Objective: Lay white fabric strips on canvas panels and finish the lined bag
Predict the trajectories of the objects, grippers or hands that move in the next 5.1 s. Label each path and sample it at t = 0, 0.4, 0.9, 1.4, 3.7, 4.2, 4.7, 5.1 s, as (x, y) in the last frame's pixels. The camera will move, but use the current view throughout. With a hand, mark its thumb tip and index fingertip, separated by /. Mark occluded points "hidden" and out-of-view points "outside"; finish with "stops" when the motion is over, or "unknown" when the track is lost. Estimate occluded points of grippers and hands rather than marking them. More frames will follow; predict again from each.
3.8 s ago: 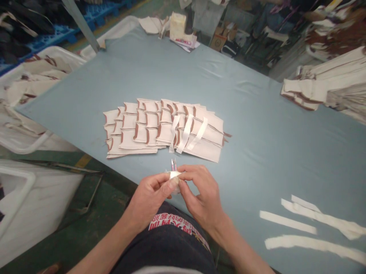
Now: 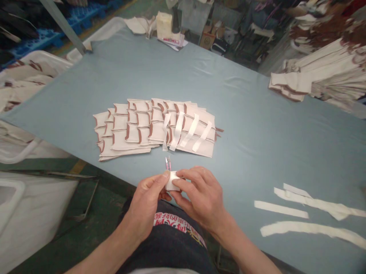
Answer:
white fabric strip: hidden hidden hidden hidden (143, 83) (143, 120) (143, 124) (143, 124)
white fabric strip: (173, 181) (174, 189) (177, 196) (172, 192) hidden hidden hidden (99, 172)
left hand: (175, 173)/(175, 188) (178, 179)/(178, 190) (185, 202)/(190, 199) (177, 193)/(184, 188) unknown
right hand: (173, 186)/(169, 186) (183, 188)/(177, 192) (184, 185)/(180, 191) (180, 188)/(176, 190) (123, 54)/(130, 63) (130, 129)/(131, 126) (129, 137)/(130, 126) (105, 180)/(98, 169)

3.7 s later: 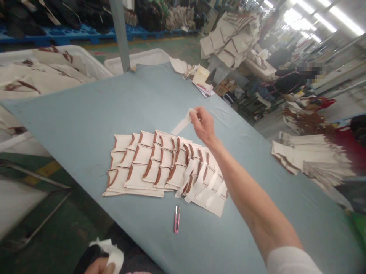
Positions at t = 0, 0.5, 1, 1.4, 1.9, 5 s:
white fabric strip: (183, 124) (165, 153) (165, 159) stops
right hand: (191, 112)/(192, 118) (161, 172)/(161, 167) (165, 190)/(168, 175) outside outside (186, 153)/(183, 155)

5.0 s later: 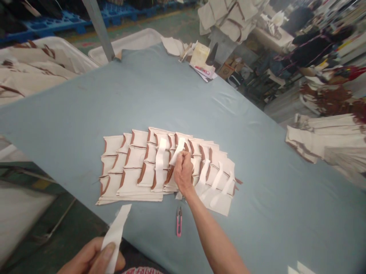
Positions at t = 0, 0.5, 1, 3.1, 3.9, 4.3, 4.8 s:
white fabric strip: (178, 150) (175, 156) (177, 162) stops
right hand: (182, 154)/(179, 155) (182, 161)/(175, 163) (147, 228)/(140, 234) unknown

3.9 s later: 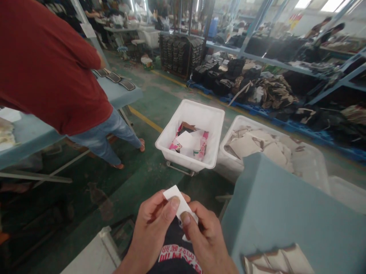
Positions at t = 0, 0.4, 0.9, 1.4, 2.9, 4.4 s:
white fabric strip: (179, 204) (185, 208) (215, 211) (249, 227) outside (302, 207)
cream canvas bag with brown lining: (299, 273) (299, 273) (299, 273) (299, 273) (294, 262) (275, 203)
left hand: (179, 199)/(185, 200) (185, 203)/(186, 221) (217, 216)/(220, 210) (245, 227)/(252, 217) (292, 251)/(287, 242) (254, 185)/(253, 190)
right hand: (181, 213)/(180, 228) (182, 219)/(184, 236) (224, 220)/(215, 216) (250, 231)/(251, 232) outside (307, 211)/(304, 217)

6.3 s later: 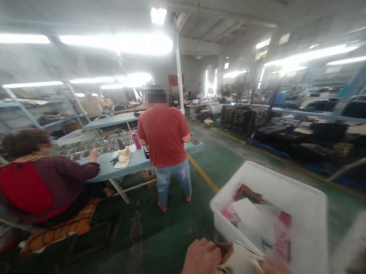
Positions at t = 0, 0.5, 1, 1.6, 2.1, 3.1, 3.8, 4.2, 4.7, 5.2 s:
white fabric strip: hidden hidden hidden outside outside outside outside outside (270, 265) outside
cream canvas bag with brown lining: (239, 260) (226, 256) outside (286, 271) (250, 210) outside outside outside (256, 271) outside
left hand: outside/(220, 262) (228, 270)/(219, 266) (236, 255)/(236, 261) (267, 249)/(266, 260) (239, 198)/(237, 198) outside outside outside (261, 272)/outside outside

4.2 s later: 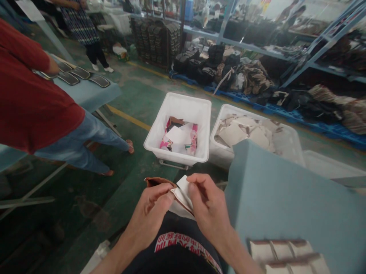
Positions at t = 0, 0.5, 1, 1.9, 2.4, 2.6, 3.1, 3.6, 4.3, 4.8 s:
white fabric strip: (184, 186) (169, 179) (192, 180) (296, 205) (295, 191) (269, 185) (276, 181) (297, 201) (321, 245) (320, 234)
cream canvas bag with brown lining: (176, 201) (158, 193) (178, 200) outside (269, 215) (242, 184) (251, 194) (275, 228) (298, 240) (289, 232)
left hand: (174, 191)/(177, 211) (160, 192)/(160, 204) (177, 186)/(174, 202) (288, 223)/(267, 231) (279, 185)/(251, 186) (253, 168)/(232, 175) (281, 181)/(240, 185) (299, 197)/(255, 205) (317, 228)/(281, 233) (301, 208)/(268, 213)
right hand: (193, 186)/(186, 184) (173, 187)/(167, 188) (186, 195)/(189, 181) (297, 222)/(290, 203) (300, 194)/(291, 181) (265, 188)/(261, 178) (266, 187)/(271, 178) (288, 217)/(296, 196) (337, 252)/(319, 237) (333, 243)/(319, 237)

